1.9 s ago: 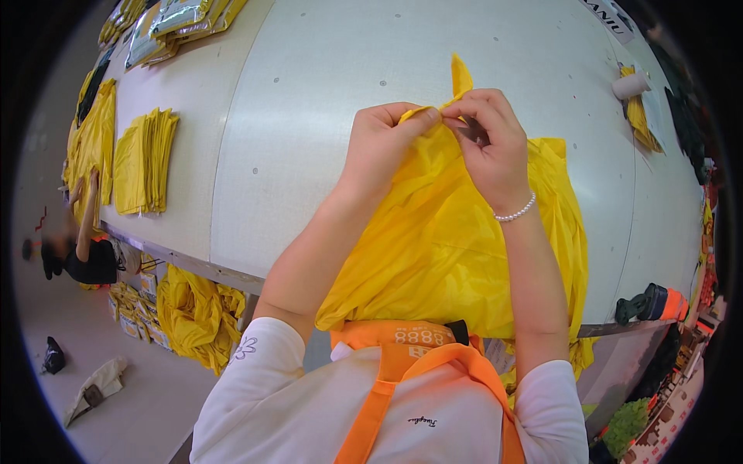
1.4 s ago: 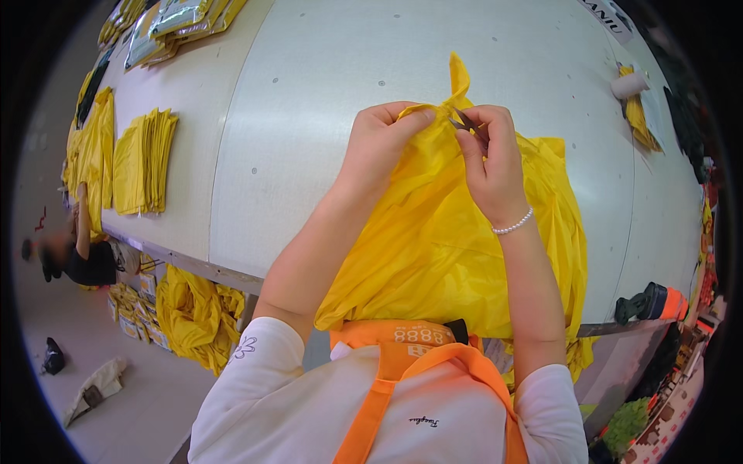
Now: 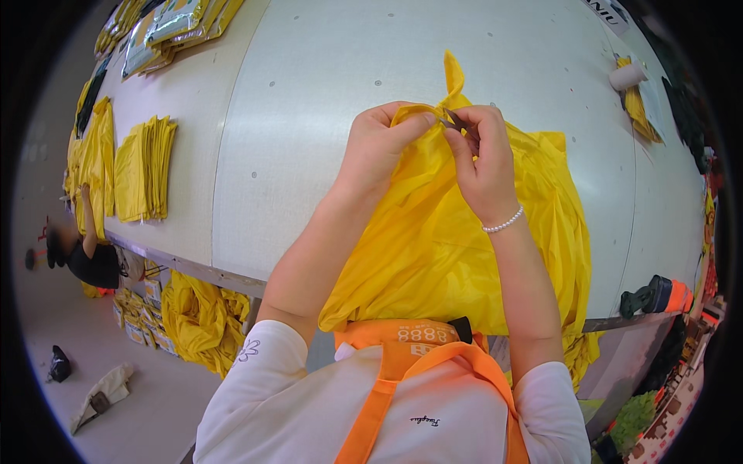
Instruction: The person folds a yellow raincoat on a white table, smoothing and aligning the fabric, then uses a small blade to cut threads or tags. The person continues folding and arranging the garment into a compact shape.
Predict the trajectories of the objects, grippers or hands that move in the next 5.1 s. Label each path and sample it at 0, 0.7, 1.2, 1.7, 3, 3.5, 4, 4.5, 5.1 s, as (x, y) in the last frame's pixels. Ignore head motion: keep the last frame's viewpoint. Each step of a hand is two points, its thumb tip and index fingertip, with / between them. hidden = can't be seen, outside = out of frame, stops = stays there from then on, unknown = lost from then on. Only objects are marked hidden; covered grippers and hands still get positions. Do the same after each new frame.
yellow raincoat: (447, 235) (447, 235) (448, 241) (453, 247) (527, 224) (528, 217) (539, 215) (546, 213) (552, 213)
small thread snips: (461, 128) (483, 131) (474, 141) (496, 151) (619, 180) (591, 137) (599, 144) (599, 139) (604, 146)
left hand: (428, 116)/(433, 117) (420, 131)/(431, 124) (419, 150)/(441, 147) (416, 149)/(435, 145) (530, 153)/(520, 142) (564, 133)/(556, 127) (572, 129)/(564, 129) (577, 129)/(569, 129) (576, 138)/(574, 134)
right hand: (450, 131)/(460, 119) (464, 129)/(466, 107) (474, 145)/(481, 143) (478, 152)/(485, 146) (608, 178)/(613, 175) (574, 130)/(568, 135) (587, 139)/(586, 139) (585, 137)/(588, 135) (590, 142)/(584, 140)

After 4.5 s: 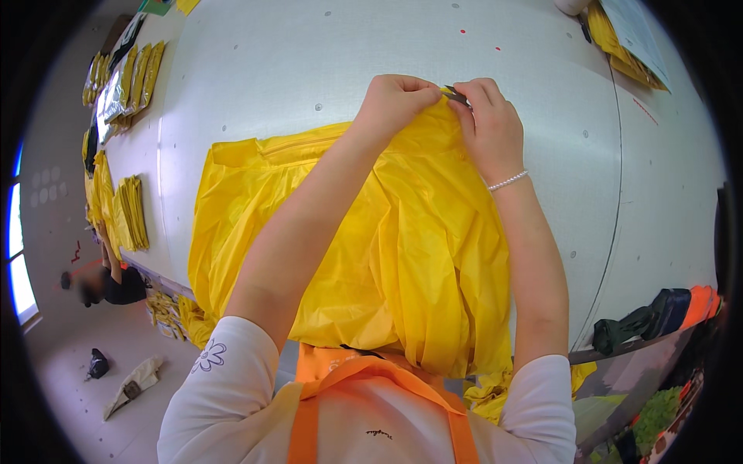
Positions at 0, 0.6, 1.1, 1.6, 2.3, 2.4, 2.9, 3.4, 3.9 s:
yellow raincoat: (358, 241) (361, 242) (359, 242) (357, 240) (370, 240) (370, 240) (348, 262) (318, 276) (256, 382)
small thread snips: (460, 99) (471, 107) (466, 100) (453, 110) (606, 144) (608, 155) (614, 171) stops
left hand: (435, 93)/(434, 96) (433, 108)/(428, 103) (422, 113)/(419, 107) (421, 111)/(417, 107) (408, 184)/(376, 187) (415, 204)/(383, 206) (414, 168)/(403, 174) (356, 170)/(370, 171) (293, 449)/(309, 408)
right hand: (456, 100)/(460, 95) (458, 107)/(454, 106) (463, 107)/(460, 104) (455, 111)/(451, 115) (600, 139)/(605, 136) (602, 150)/(610, 146) (453, 201)/(447, 181) (423, 228)/(422, 204) (353, 309)/(345, 314)

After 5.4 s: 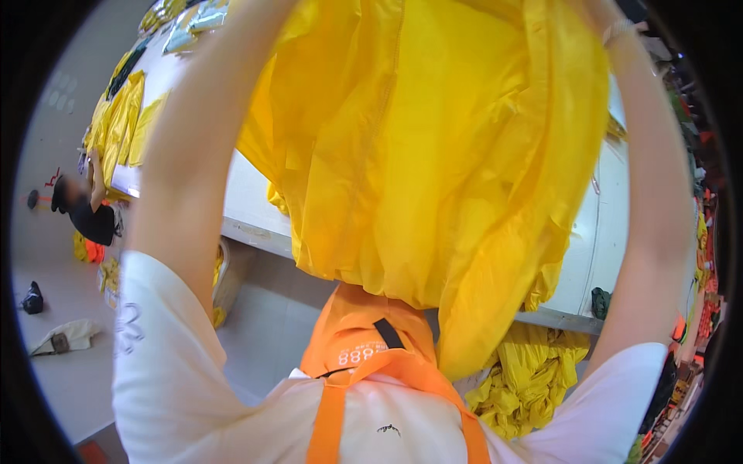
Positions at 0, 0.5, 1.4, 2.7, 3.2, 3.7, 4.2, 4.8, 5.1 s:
yellow raincoat: (424, 145) (408, 148) (370, 151) (409, 171) (377, 171) stops
right hand: outside (451, 204)/(467, 181) (317, 181)/(320, 183) (552, 224)/(543, 223) (402, 244)/(405, 251) (419, 247)/(424, 255) (402, 242)/(401, 247) (388, 251)/(385, 255) (402, 253)/(401, 257)

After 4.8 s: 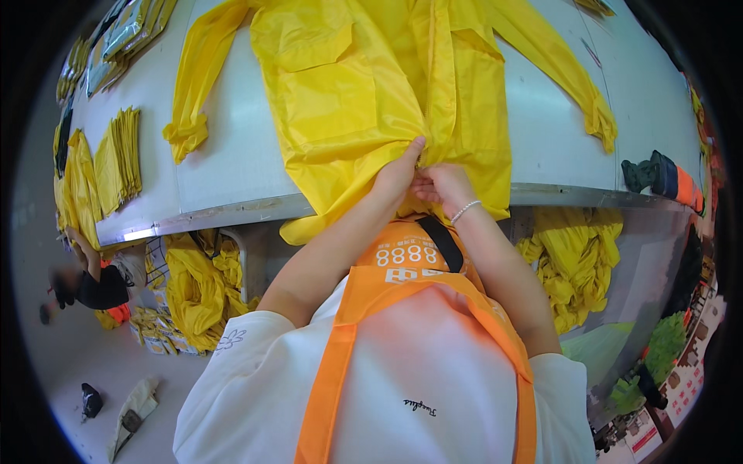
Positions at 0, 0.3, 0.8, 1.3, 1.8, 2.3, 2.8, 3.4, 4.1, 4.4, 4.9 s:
yellow raincoat: (389, 81) (388, 82) (386, 88) (383, 82) (368, 104) (351, 83) (372, 56) (368, 42) (368, 54) (368, 50) (368, 63)
left hand: (423, 140)/(422, 146) (401, 143)/(405, 142) (399, 152)/(405, 154) (405, 176)/(395, 179) (393, 264)/(376, 248) (379, 244)/(376, 252) outside outside outside/(357, 4) outside outside/(330, 8)
right hand: (421, 167)/(418, 172) (437, 163)/(437, 168) (420, 161)/(419, 166) (420, 181)/(421, 177) outside outside outside outside outside outside outside/(377, 0)

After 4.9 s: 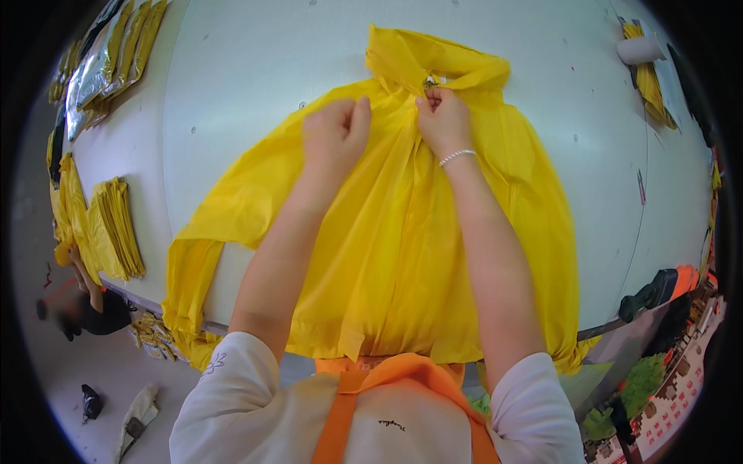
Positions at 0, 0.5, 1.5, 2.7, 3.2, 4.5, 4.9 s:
yellow raincoat: (401, 209) (391, 218) (395, 222) (392, 204) (401, 195) (400, 233) (401, 232)
left hand: (368, 107)/(360, 124) (402, 213)/(382, 223) (395, 190)/(399, 204) (358, 167)/(340, 154) (427, 184)/(401, 188) (410, 295)/(393, 305) (408, 299)/(400, 302)
right hand: (419, 100)/(425, 98) (415, 100)/(429, 94) (398, 217)/(407, 211) (427, 191)/(448, 165) (431, 205)/(434, 194) (420, 317)/(425, 308) (407, 307)/(414, 298)

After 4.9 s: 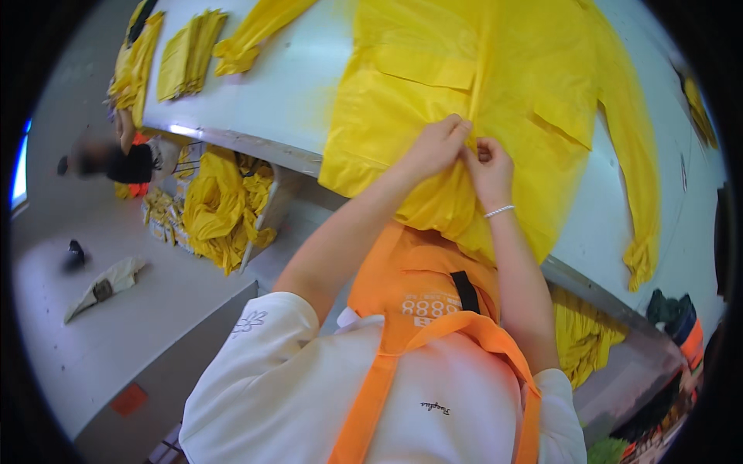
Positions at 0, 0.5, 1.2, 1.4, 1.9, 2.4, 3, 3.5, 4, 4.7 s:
yellow raincoat: (470, 93) (471, 87) (474, 99) (473, 99) (482, 91) (490, 75) (490, 75) (434, 41) (471, 62) (479, 81)
small thread snips: (684, 173) (684, 173) (684, 173) (684, 173) (684, 173) (684, 173) (672, 138) (377, 46) (314, 53) (305, 105)
left hand: (467, 128)/(456, 138) (440, 130)/(430, 100) (444, 194)/(424, 197) (444, 195)/(427, 201) (448, 171)/(446, 141) (446, 182)/(446, 143) (298, 78)/(270, 70) (219, 57)/(214, 53) (255, 88)/(256, 77) (257, 87)/(247, 65)
right hand: (462, 145)/(469, 145) (470, 98)/(483, 100) (445, 207)/(451, 201) (438, 204)/(444, 200) (424, 206)/(432, 205) (670, 160)/(670, 155) (673, 127)/(670, 121) (356, 46)/(358, 43) (298, 56)/(301, 59) (280, 107)/(292, 112)

